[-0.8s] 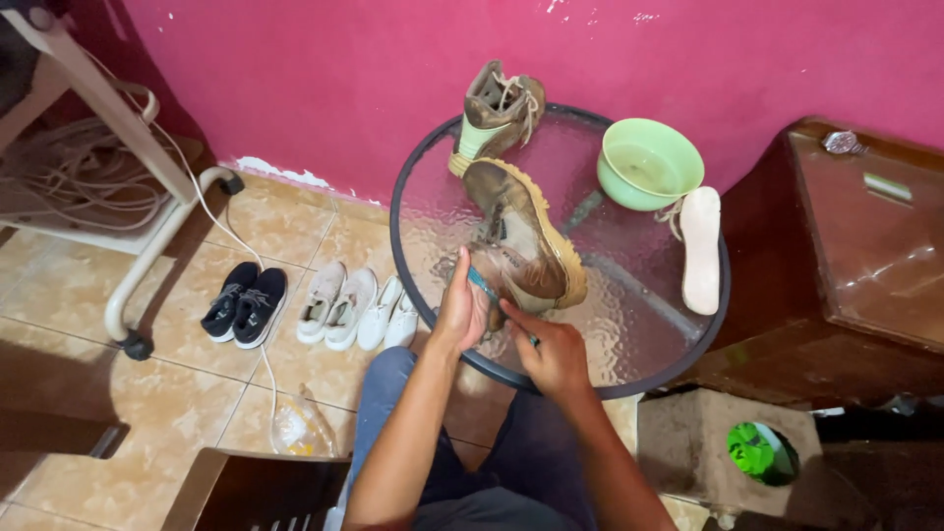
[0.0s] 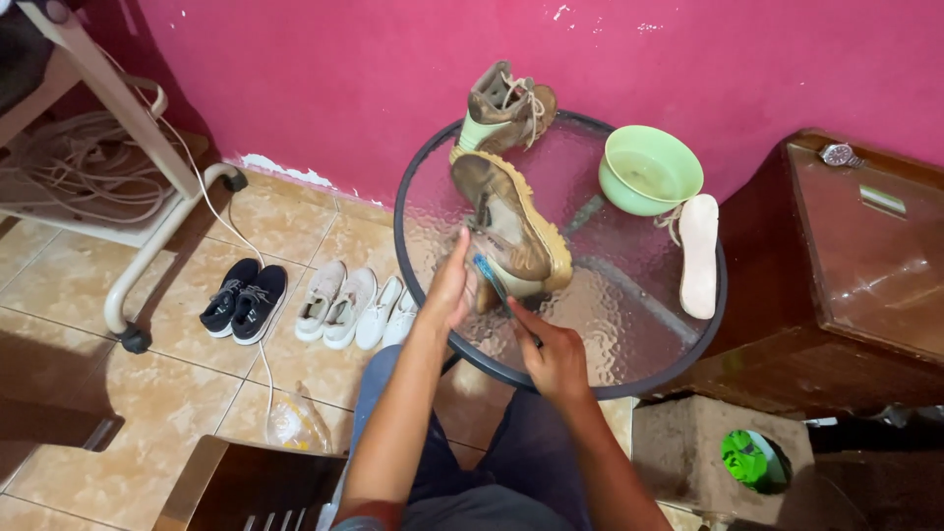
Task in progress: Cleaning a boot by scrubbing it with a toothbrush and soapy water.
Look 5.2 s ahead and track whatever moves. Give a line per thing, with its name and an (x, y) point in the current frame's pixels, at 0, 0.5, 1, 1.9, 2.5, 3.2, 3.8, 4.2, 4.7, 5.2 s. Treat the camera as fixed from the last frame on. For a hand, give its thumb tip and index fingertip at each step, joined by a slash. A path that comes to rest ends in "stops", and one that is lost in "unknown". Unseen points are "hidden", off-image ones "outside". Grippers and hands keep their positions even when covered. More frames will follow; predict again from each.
blue toothbrush: (503, 295) (502, 275) (505, 302) (498, 323) (533, 327) (508, 292) (543, 297) (561, 323) (574, 320) (569, 333)
left hand: (472, 232)/(476, 239) (463, 232)/(482, 245) (470, 235)/(480, 241) (469, 219)/(487, 238) (474, 212)/(487, 234) (491, 223)/(488, 232) (504, 263)/(504, 264) (503, 252)/(506, 273) (524, 267)/(513, 265) (524, 281)/(519, 265)
right hand: (518, 329)/(513, 304) (515, 311)/(509, 287) (518, 331)/(514, 307) (525, 350)/(511, 335) (535, 331)/(537, 332) (519, 322)/(529, 331) (547, 333)/(549, 339) (568, 350)/(567, 366) (580, 348)/(585, 366) (574, 363)/(582, 384)

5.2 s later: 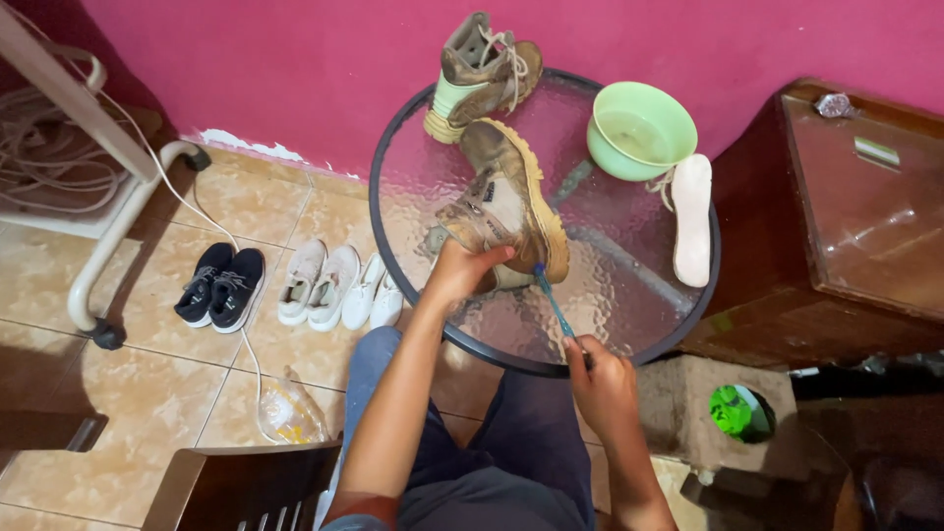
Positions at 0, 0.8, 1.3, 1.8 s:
blue toothbrush: (556, 308) (555, 317) (571, 247) (568, 241)
right hand: (563, 338)/(571, 360) (573, 348)/(578, 366) (584, 283)/(581, 300) (578, 276)/(574, 291)

